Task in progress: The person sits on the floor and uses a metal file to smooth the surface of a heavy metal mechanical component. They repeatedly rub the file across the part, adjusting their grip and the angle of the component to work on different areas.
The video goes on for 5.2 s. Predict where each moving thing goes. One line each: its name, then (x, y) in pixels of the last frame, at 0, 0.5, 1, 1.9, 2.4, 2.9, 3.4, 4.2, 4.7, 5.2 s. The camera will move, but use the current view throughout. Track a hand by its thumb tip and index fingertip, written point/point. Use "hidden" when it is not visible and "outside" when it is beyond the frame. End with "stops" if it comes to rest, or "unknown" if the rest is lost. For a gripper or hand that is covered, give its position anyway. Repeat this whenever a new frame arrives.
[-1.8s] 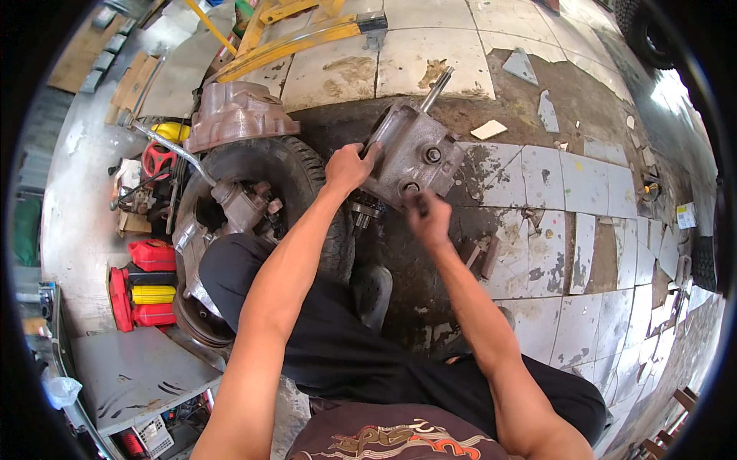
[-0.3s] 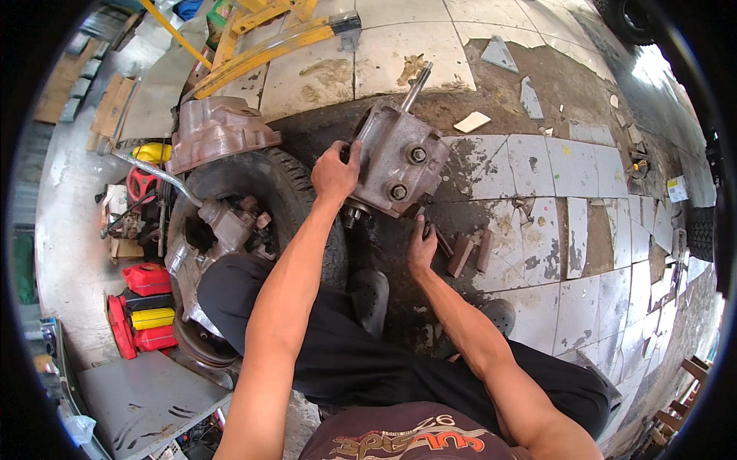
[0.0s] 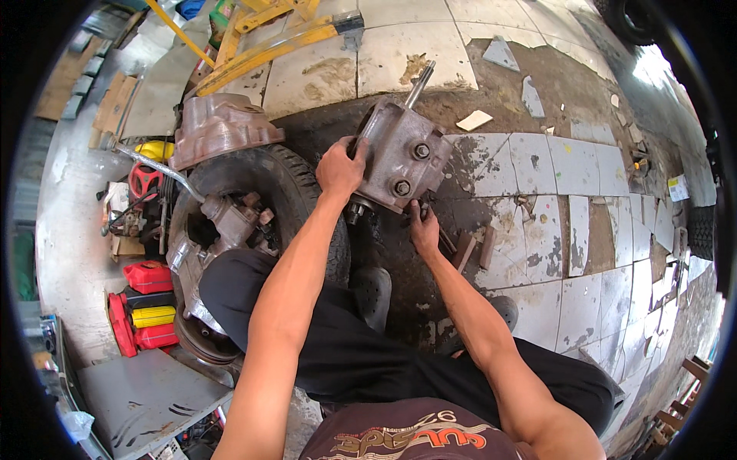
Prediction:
rusty metal gearbox housing with shaft: (403, 158) (406, 156) (407, 156) (399, 150) (391, 141) (391, 138) (379, 150) (368, 144) (368, 146) (373, 151)
dark folded piece of sandpaper: (423, 212) (422, 201) (425, 204) (420, 193) (412, 175) (431, 161) (420, 170) (411, 156) (415, 159) (420, 173)
left hand: (364, 140)/(351, 141) (370, 141)/(354, 137) (366, 145)/(359, 141) (357, 124)/(353, 127) (348, 118)/(344, 127) (345, 133)/(342, 143) (331, 155)/(322, 155) (323, 152)/(318, 152) (325, 151)/(320, 151) (331, 150)/(326, 147)
right hand: (411, 200)/(419, 206) (416, 203)/(423, 195) (420, 208)/(424, 199) (415, 197)/(424, 201) (405, 180)/(417, 184) (431, 168)/(441, 166) (420, 176)/(431, 170) (404, 165)/(412, 154) (402, 168)/(413, 149) (405, 175)/(417, 161)

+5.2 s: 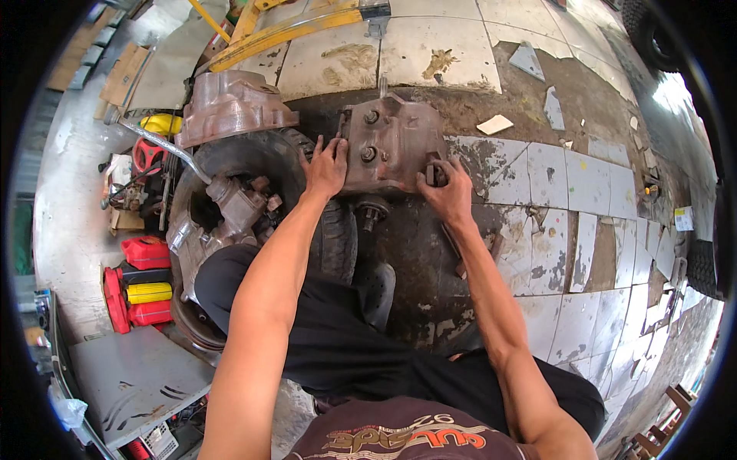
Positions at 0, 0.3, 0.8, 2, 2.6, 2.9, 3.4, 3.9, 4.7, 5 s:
rusty metal gearbox housing with shaft: (389, 146) (394, 151) (407, 141) (371, 157) (384, 152) (391, 149) (396, 142) (395, 166) stops
dark folded piece of sandpaper: (435, 174) (434, 187) (452, 173) (417, 158) (449, 148) (444, 134) hidden hidden hidden hidden
left hand: (345, 141)/(339, 137) (346, 143)/(346, 139) (363, 132)/(356, 124) (331, 175)/(319, 164) (337, 159)/(326, 151) (348, 152)/(339, 142) (360, 146)/(345, 136) (356, 166)/(346, 149) (356, 150)/(344, 142) (356, 148)/(341, 143)
right hand: (421, 175)/(434, 162) (413, 187)/(432, 171) (431, 165)/(449, 168) (404, 153)/(414, 153) (457, 134)/(451, 140) (443, 123)/(442, 139) (440, 109)/(432, 124) (446, 141)/(439, 154) (445, 145)/(439, 163) (450, 145)/(428, 157)

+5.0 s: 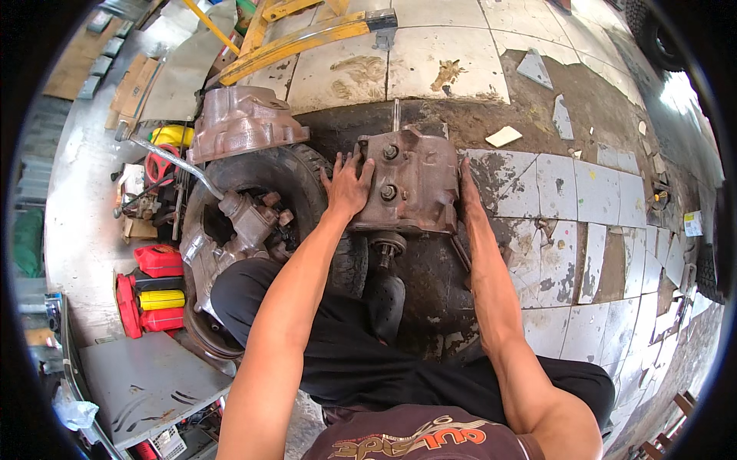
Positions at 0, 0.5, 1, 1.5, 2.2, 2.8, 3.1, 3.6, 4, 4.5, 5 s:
rusty metal gearbox housing with shaft: (408, 182) (414, 183) (440, 195) (432, 193) (422, 197) (430, 200) (425, 202) (441, 202) (425, 200) (420, 200) (437, 190)
dark folded piece of sandpaper: hidden hidden hidden hidden hidden (475, 157) (468, 159) (500, 177) (473, 172) (468, 169) (470, 145)
left hand: (372, 161)/(357, 154) (383, 163)/(376, 148) (405, 178)/(404, 168) (406, 147)/(393, 165) (392, 158)/(384, 174) (383, 175)/(385, 188) (379, 176)/(381, 192) (406, 167)/(402, 178) (392, 168)/(391, 181) (386, 168)/(388, 185) (392, 173)/(401, 186)
right hand: (466, 157)/(444, 168) (470, 157)/(452, 165) (498, 164)/(478, 179) (482, 155)/(484, 171) (468, 157)/(472, 173) (459, 149)/(470, 164) (451, 150)/(464, 163) (486, 165)/(491, 178) (457, 160)/(469, 173) (450, 158)/(461, 169) (450, 136)/(466, 147)

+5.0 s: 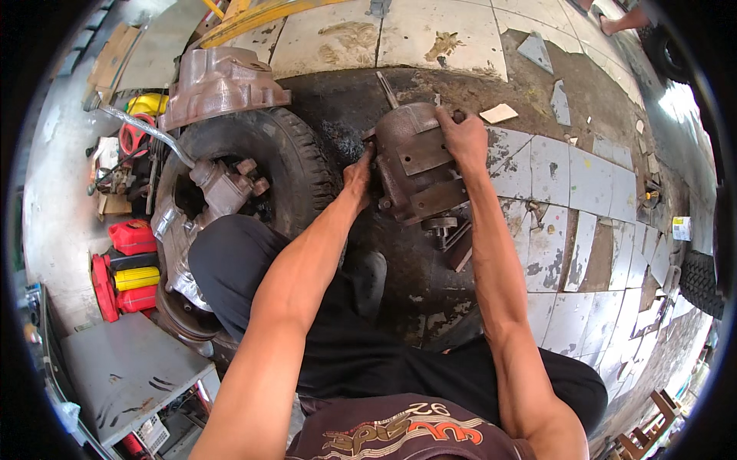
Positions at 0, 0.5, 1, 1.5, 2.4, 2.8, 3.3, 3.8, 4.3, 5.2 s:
dark folded piece of sandpaper: (457, 117) (436, 113) (461, 115) (512, 141) (443, 99) (350, 83) hidden hidden hidden hidden
left hand: (372, 144)/(380, 158) (359, 152)/(351, 170) (367, 143)/(354, 149) (341, 102)/(365, 111) (455, 80)/(460, 72) (361, 86)/(361, 85) (412, 174)/(401, 146) (439, 144)/(407, 118) (430, 134)/(394, 116) (445, 156)/(409, 131)
right hand: (436, 107)/(453, 119) (416, 109)/(435, 119) (435, 106)/(456, 118) (490, 126)/(495, 134) (535, 78)/(533, 91) (478, 139)/(488, 133) (471, 140)/(475, 159) (460, 142)/(463, 153) stops

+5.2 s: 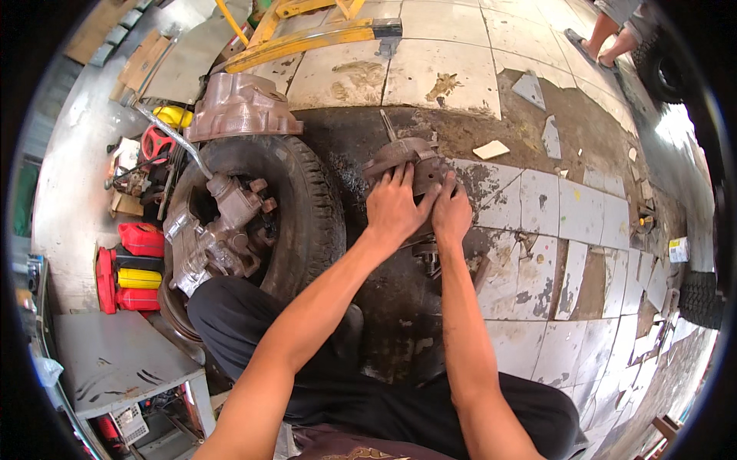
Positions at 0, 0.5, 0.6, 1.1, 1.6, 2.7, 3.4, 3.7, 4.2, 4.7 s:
left hand: (434, 186)/(404, 163) (428, 183)/(398, 162) (424, 166)/(394, 150) (439, 174)/(411, 155) (436, 165)/(402, 148) (429, 164)/(396, 144) (440, 167)/(411, 149) (419, 165)/(411, 158) (386, 184)/(396, 165) (426, 180)/(402, 148)

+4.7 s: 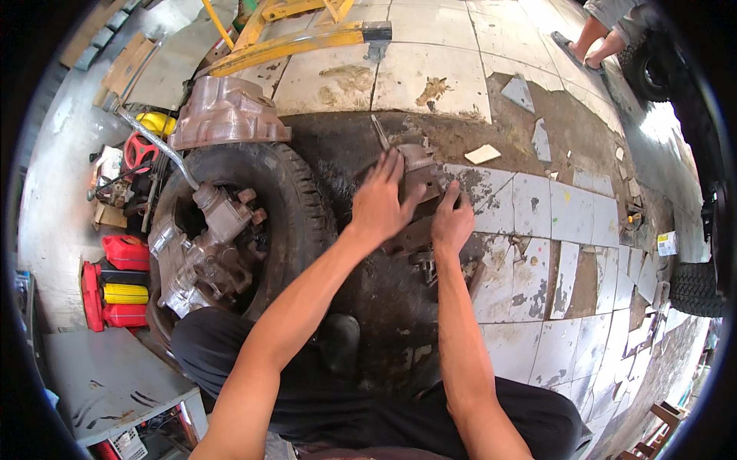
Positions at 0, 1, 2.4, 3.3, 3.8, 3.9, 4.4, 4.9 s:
left hand: (422, 188)/(396, 155) (416, 185)/(411, 156) (428, 101)/(427, 97) (357, 147)/(354, 142) (362, 157)/(357, 154) (360, 160)/(356, 157) (360, 160)/(354, 156) (369, 159)/(363, 155)
right hand: (455, 180)/(453, 191) (449, 182)/(450, 185) (445, 104)/(444, 95) (387, 187)/(409, 161) (370, 189)/(409, 153) (371, 200)/(408, 161) (373, 197)/(412, 160) (370, 195)/(407, 155)

